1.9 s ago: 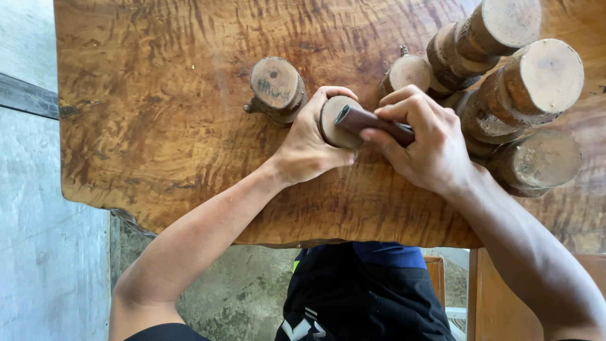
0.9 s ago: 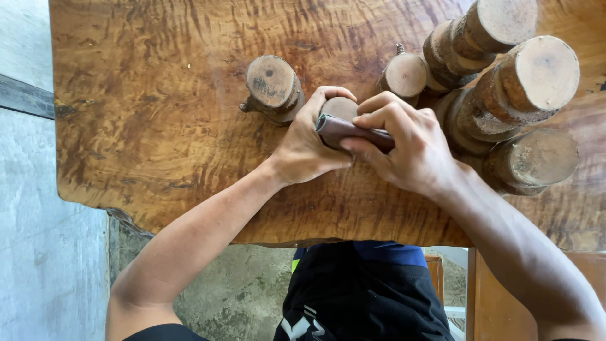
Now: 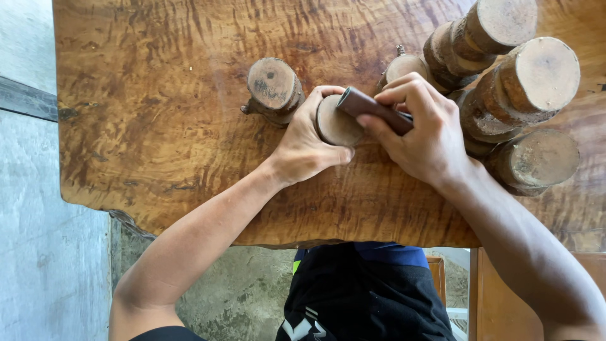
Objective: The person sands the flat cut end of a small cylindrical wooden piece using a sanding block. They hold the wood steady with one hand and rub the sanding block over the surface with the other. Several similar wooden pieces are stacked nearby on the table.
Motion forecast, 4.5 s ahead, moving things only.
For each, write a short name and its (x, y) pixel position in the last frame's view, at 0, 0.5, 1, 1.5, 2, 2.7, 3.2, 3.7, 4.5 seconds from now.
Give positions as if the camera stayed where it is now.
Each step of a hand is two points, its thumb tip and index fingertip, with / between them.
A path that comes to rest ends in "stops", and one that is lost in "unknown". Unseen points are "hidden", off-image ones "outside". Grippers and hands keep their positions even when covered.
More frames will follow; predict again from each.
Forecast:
rolled reddish-brown sandpaper block: (374, 112) (365, 132) (374, 106) (375, 136) (380, 113) (378, 114) (370, 131) (379, 104) (355, 114)
right hand: (362, 121)/(380, 102) (350, 133)/(367, 115) (360, 115)/(379, 98) (358, 142)/(376, 120) (368, 127)/(390, 108) (368, 129)/(389, 110) (362, 136)/(382, 116) (366, 115)/(389, 99) (345, 118)/(362, 104)

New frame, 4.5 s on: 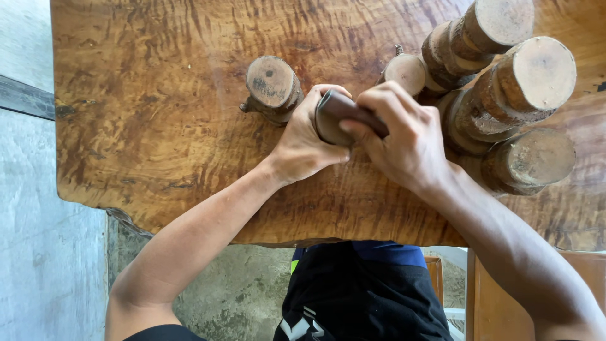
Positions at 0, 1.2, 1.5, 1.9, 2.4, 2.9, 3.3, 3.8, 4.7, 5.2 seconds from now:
rolled reddish-brown sandpaper block: (354, 114) (357, 124) (354, 138) (357, 133) (378, 101) (361, 132) (369, 109) (350, 136) (371, 102) (352, 126)
right hand: (344, 118)/(361, 103) (349, 137)/(361, 114) (348, 145)/(357, 125) (351, 135)/(362, 121) (367, 107)/(383, 98) (356, 127)/(371, 116) (361, 114)/(377, 99) (344, 139)/(349, 119) (362, 118)/(369, 96) (348, 135)/(347, 116)

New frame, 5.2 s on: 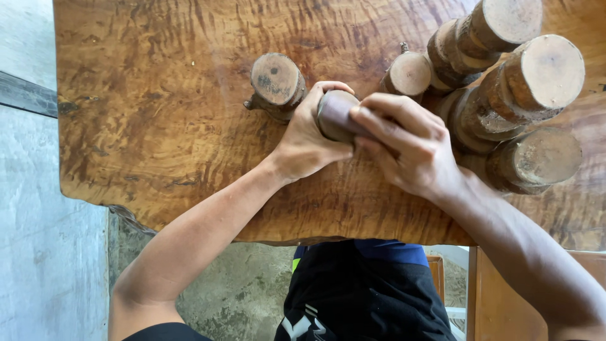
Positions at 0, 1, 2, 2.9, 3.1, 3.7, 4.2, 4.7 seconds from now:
rolled reddish-brown sandpaper block: (358, 124) (371, 98) (354, 127) (375, 98) (355, 114) (353, 125) (376, 100) (371, 124)
right hand: (354, 134)/(353, 114) (367, 113)/(366, 91) (366, 123)/(358, 108) (374, 111)/(376, 93) (364, 117)/(366, 97) (360, 130)/(361, 109) (375, 111)/(376, 94) (359, 125)/(374, 105)

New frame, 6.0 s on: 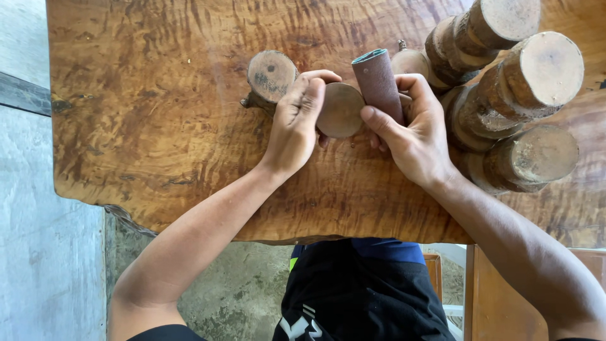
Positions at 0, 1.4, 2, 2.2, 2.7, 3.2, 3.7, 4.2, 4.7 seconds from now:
round wooden slice: (340, 110) (352, 131) (364, 113) (344, 88) (335, 109) (320, 108) (322, 109) (325, 115) (323, 115)
rolled reddish-brown sandpaper block: (379, 88) (379, 85) (400, 65) (389, 71) (366, 97) (355, 109) (341, 130) (351, 105) (341, 137)
left hand: (326, 88)/(340, 77) (355, 112)/(355, 96) (369, 141)/(369, 86) (337, 99)/(358, 82) (313, 79)/(358, 100) (302, 75)/(344, 108) (303, 77)/(344, 103) (312, 81)/(347, 111) (309, 85)/(347, 101)
right hand: (367, 109)/(380, 86) (368, 101)/(386, 82) (395, 78)/(402, 74) (383, 91)/(393, 69) (358, 108)/(370, 81) (355, 119)/(347, 96) (348, 123)/(340, 106) (362, 111)/(346, 94) (341, 138)/(332, 121)

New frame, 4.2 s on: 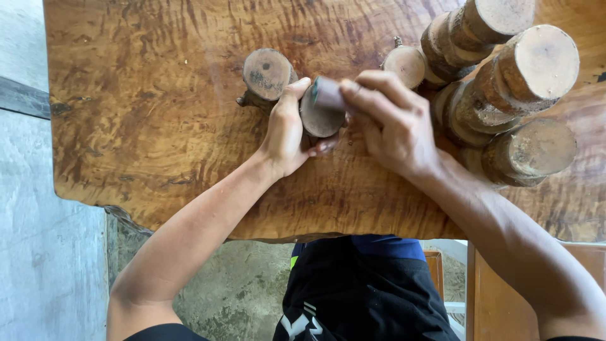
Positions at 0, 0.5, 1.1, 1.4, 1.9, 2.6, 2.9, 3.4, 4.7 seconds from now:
rolled reddish-brown sandpaper block: (347, 100) (337, 132) (349, 109) (342, 125) (342, 113) (331, 120) (334, 110) (341, 98) (353, 103)
right hand: (358, 106)/(341, 89) (338, 133)/(328, 117) (344, 126)/(352, 113) (345, 130)/(346, 117) (351, 119)/(334, 100) (337, 133)/(328, 111) (338, 127)/(332, 98) (338, 120)/(335, 92) (346, 120)/(340, 104)

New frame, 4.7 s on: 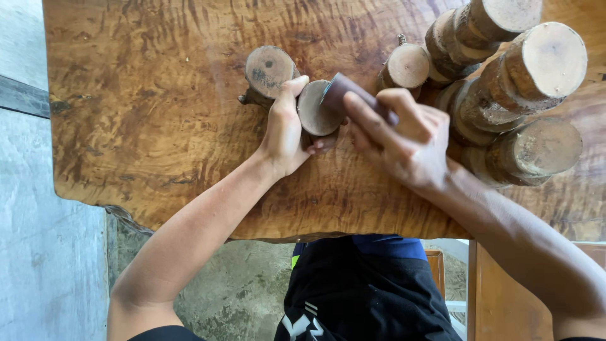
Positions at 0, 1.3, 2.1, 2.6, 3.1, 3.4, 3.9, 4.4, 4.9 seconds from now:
rolled reddish-brown sandpaper block: (359, 102) (373, 89) (381, 80) (371, 90) (362, 106) (359, 107) (343, 129) (341, 125) (355, 97)
left hand: (307, 78)/(339, 108) (310, 73)/(348, 112) (332, 87)/(352, 83) (311, 72)/(349, 94) (310, 77)/(342, 92) (308, 75)/(341, 91) (310, 77)/(341, 91) (312, 83)/(342, 93) (317, 81)/(341, 101)
right hand: (352, 120)/(346, 103) (364, 100)/(365, 72) (377, 90)/(383, 55) (363, 101)/(374, 84) (352, 120)/(361, 96) (353, 116)/(357, 94) (336, 129)/(330, 113) (337, 146)/(325, 120) (350, 116)/(340, 95)

